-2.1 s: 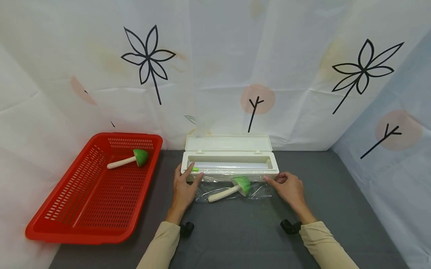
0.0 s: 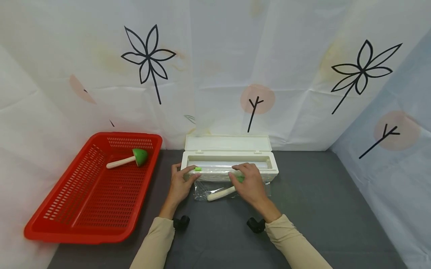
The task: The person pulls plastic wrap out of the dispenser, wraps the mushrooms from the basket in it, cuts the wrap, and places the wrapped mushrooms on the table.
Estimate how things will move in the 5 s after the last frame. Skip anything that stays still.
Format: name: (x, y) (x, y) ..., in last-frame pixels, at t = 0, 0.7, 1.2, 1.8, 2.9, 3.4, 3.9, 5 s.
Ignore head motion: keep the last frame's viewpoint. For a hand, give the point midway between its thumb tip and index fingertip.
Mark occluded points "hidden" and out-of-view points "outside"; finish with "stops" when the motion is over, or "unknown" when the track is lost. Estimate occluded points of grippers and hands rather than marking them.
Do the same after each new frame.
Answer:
clear plastic wrap sheet: (226, 188) (221, 189) (219, 189) (219, 189) (217, 189) (217, 190) (217, 189) (222, 187)
green sliding cutter tab: (198, 169) (198, 169) (197, 168) (197, 169) (198, 169) (198, 169) (200, 169) (213, 169)
right hand: (230, 172) (202, 169) (201, 170) (201, 169) (197, 170) (198, 169) (199, 169) (211, 169)

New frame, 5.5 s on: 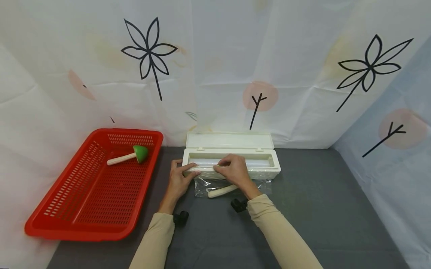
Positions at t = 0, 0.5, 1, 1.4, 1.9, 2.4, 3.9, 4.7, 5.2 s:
green sliding cutter tab: (215, 167) (215, 166) (216, 166) (217, 166) (230, 167) (232, 166) (254, 167) stops
right hand: (214, 168) (214, 169) (215, 169) (216, 169) (229, 168) (231, 168) (254, 168) (256, 165) (267, 162)

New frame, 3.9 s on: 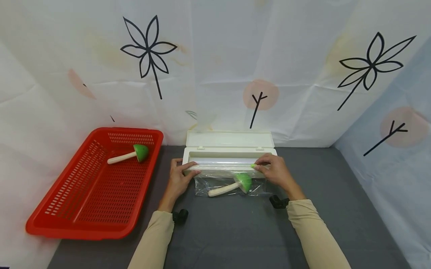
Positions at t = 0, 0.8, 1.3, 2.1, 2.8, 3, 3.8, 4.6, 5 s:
green sliding cutter tab: (254, 166) (256, 166) (256, 166) (258, 166) (265, 166) (266, 167) (266, 166) (270, 166) (277, 166)
right hand: (255, 168) (256, 164) (267, 161) (265, 163) (268, 163) (268, 162) (271, 162) (273, 162) (276, 162)

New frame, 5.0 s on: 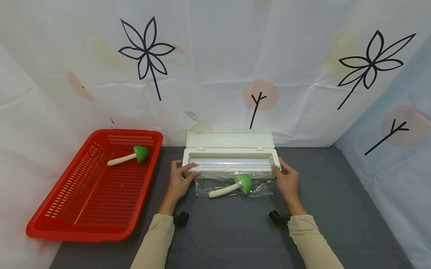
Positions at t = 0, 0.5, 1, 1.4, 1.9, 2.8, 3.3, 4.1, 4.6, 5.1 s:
left hand: (197, 170) (196, 168) (196, 176) (198, 180) (198, 185) (199, 188) (206, 194) (211, 202) (213, 202) (213, 194)
right hand: (276, 162) (276, 164) (268, 176) (269, 179) (265, 181) (257, 189) (252, 185) (247, 182) (247, 183) (252, 181)

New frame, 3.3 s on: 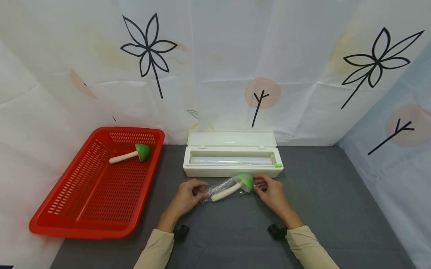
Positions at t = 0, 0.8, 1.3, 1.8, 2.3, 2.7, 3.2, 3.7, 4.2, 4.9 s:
green-capped toy mushroom: (235, 187) (234, 187) (235, 187) (237, 185) (238, 186) (239, 189) (239, 198) (238, 199) (237, 198) (255, 195)
clear plastic wrap sheet: (230, 188) (229, 188) (230, 187) (234, 184) (235, 185) (235, 189) (235, 197) (235, 196) (234, 197) (251, 194)
left hand: (208, 192) (212, 200) (214, 200) (215, 192) (217, 192) (219, 195) (218, 200) (219, 198) (209, 200) unknown
right hand: (253, 184) (249, 181) (249, 182) (253, 180) (253, 181) (253, 185) (250, 195) (247, 199) (246, 199) (265, 199)

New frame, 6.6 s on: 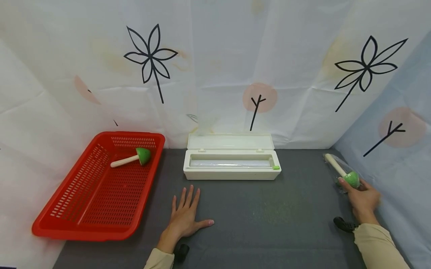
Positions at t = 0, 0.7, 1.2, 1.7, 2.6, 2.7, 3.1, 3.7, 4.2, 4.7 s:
right hand: (353, 179) (355, 178) (355, 179) (354, 179) (327, 183) (321, 186) (288, 199) (267, 208) (258, 212) (258, 210)

